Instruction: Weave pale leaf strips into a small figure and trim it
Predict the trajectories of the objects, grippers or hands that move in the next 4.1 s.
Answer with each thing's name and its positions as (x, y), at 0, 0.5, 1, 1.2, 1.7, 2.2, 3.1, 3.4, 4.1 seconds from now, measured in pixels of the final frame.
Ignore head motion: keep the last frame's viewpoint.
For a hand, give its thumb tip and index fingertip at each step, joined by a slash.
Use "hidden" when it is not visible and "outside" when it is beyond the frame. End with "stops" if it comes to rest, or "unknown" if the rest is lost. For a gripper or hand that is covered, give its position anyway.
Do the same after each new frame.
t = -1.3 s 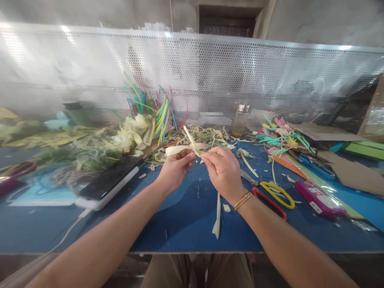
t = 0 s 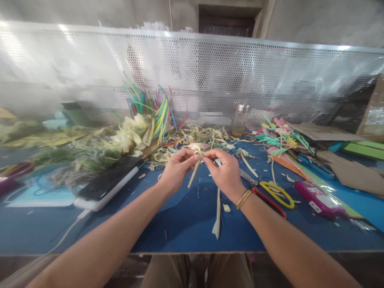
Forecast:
left hand: (201, 158)/(196, 157) (199, 158)/(194, 159) (201, 159)/(197, 160) (200, 160)/(197, 161) (202, 163)/(200, 165) (203, 165)/(201, 162) (203, 160)/(199, 163) (202, 159)/(197, 165) (198, 156)/(193, 161)
right hand: (205, 158)/(203, 159) (199, 166)/(195, 169) (201, 159)/(203, 162) (202, 158)/(205, 160) (201, 163)/(207, 166) (201, 161)/(205, 164) (203, 160)/(204, 165) (206, 157)/(205, 165) (201, 162)/(196, 161)

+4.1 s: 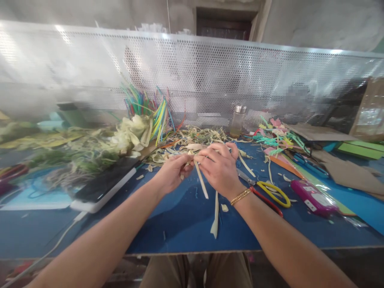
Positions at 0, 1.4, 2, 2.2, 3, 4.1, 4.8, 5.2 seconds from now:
pale woven leaf strip figure: (195, 160) (202, 154) (197, 155) (188, 150) (190, 150) (194, 157) (191, 159) (194, 158)
left hand: (196, 157)/(191, 162) (198, 169)/(199, 152) (196, 157)/(195, 155) (191, 151)/(188, 152) (188, 149)/(186, 151) (202, 159)/(200, 160) stops
right hand: (199, 163)/(194, 162) (202, 157)/(202, 160) (199, 159)/(199, 164) (198, 158)/(198, 163) (198, 162)/(198, 157) (205, 160)/(196, 152) (198, 168)/(188, 164) (201, 159)/(200, 159)

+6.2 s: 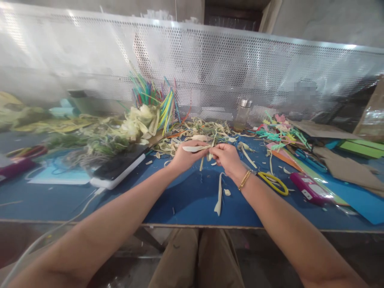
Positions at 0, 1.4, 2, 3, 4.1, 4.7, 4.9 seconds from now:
left hand: (210, 150)/(209, 148) (209, 152)/(204, 148) (206, 149)/(203, 148) (205, 148)/(202, 146) (203, 148)/(200, 146) (202, 149)/(202, 148) (205, 150)/(204, 147)
right hand: (209, 150)/(213, 155) (209, 144)/(211, 151) (207, 150)/(207, 151) (206, 149)/(204, 149) (207, 149)/(204, 152) (206, 149)/(205, 150) (208, 147)/(208, 150)

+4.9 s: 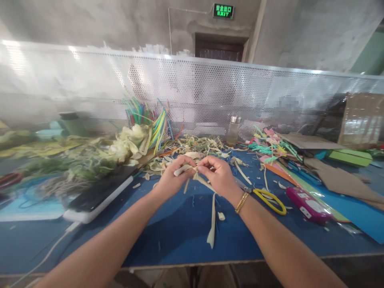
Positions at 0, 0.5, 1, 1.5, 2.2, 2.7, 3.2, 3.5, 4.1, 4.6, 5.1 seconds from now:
pale woven leaf strip figure: (194, 170) (198, 174) (203, 174) (192, 163) (190, 158) (194, 163) (191, 168) (191, 158) (198, 157) (193, 165) (194, 166)
left hand: (196, 170)/(194, 168) (198, 172)/(195, 170) (203, 177)/(204, 178) (198, 168)/(195, 166) (194, 162)/(192, 154) (193, 168)/(197, 157) (198, 171)/(200, 165) (192, 163)/(194, 152) (185, 159)/(193, 158) (198, 168)/(195, 165) (199, 170)/(199, 166)
right hand: (198, 168)/(199, 171) (203, 159)/(206, 165) (210, 154)/(213, 159) (207, 163)/(210, 151) (205, 161)/(207, 151) (184, 184)/(177, 173) (171, 207)/(170, 204) (194, 173)/(203, 164) (205, 160)/(202, 162) (199, 166)/(198, 170) (201, 165)/(199, 164)

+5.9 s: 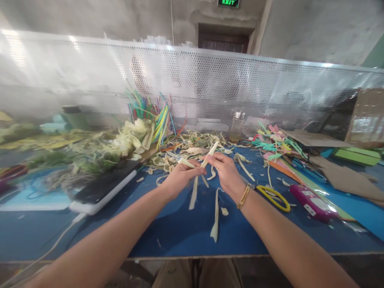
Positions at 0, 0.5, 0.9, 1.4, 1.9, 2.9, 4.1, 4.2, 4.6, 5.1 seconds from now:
pale woven leaf strip figure: (202, 167) (203, 165) (200, 159) (199, 160) (198, 166) (205, 171) (205, 183) (205, 183) (196, 160) (196, 163)
left hand: (206, 169)/(206, 174) (206, 171)/(206, 163) (203, 166)/(201, 159) (200, 162)/(201, 166) (201, 162)/(202, 165) (206, 172)/(208, 172) (209, 182)/(209, 185) (210, 184)/(210, 186) (199, 159)/(200, 161) (202, 165)/(196, 165)
right hand: (206, 157)/(205, 162) (211, 151)/(208, 157) (201, 160)/(201, 163) (201, 162)/(202, 166) (235, 138)/(221, 144) (209, 153)/(211, 157) (203, 164)/(208, 168) (203, 163)/(208, 168) (210, 158)/(207, 153) (205, 158)/(204, 160)

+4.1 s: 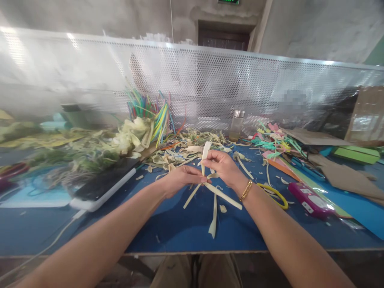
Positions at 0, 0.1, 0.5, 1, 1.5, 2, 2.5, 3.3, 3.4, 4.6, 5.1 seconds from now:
pale woven leaf strip figure: (203, 181) (203, 181) (195, 158) (194, 161) (192, 154) (200, 153) (194, 161) (198, 163) (198, 156) (197, 163) (199, 171)
left hand: (207, 180)/(208, 182) (208, 181)/(208, 184) (197, 157)/(198, 159) (200, 163)/(195, 163) (197, 158)/(192, 157) (193, 159)/(198, 156) (198, 159)/(196, 162) (198, 163)/(196, 164) (197, 161)/(198, 158) (200, 162)/(199, 171) (206, 174)/(203, 170)
right hand: (201, 161)/(207, 166) (201, 161)/(206, 165) (209, 156)/(206, 151) (203, 156)/(203, 158) (202, 157)/(200, 160) (207, 157)/(205, 160) (203, 162)/(203, 164) (209, 160)/(213, 166) (210, 158)/(213, 164) (205, 154)/(208, 162) (211, 150)/(216, 148)

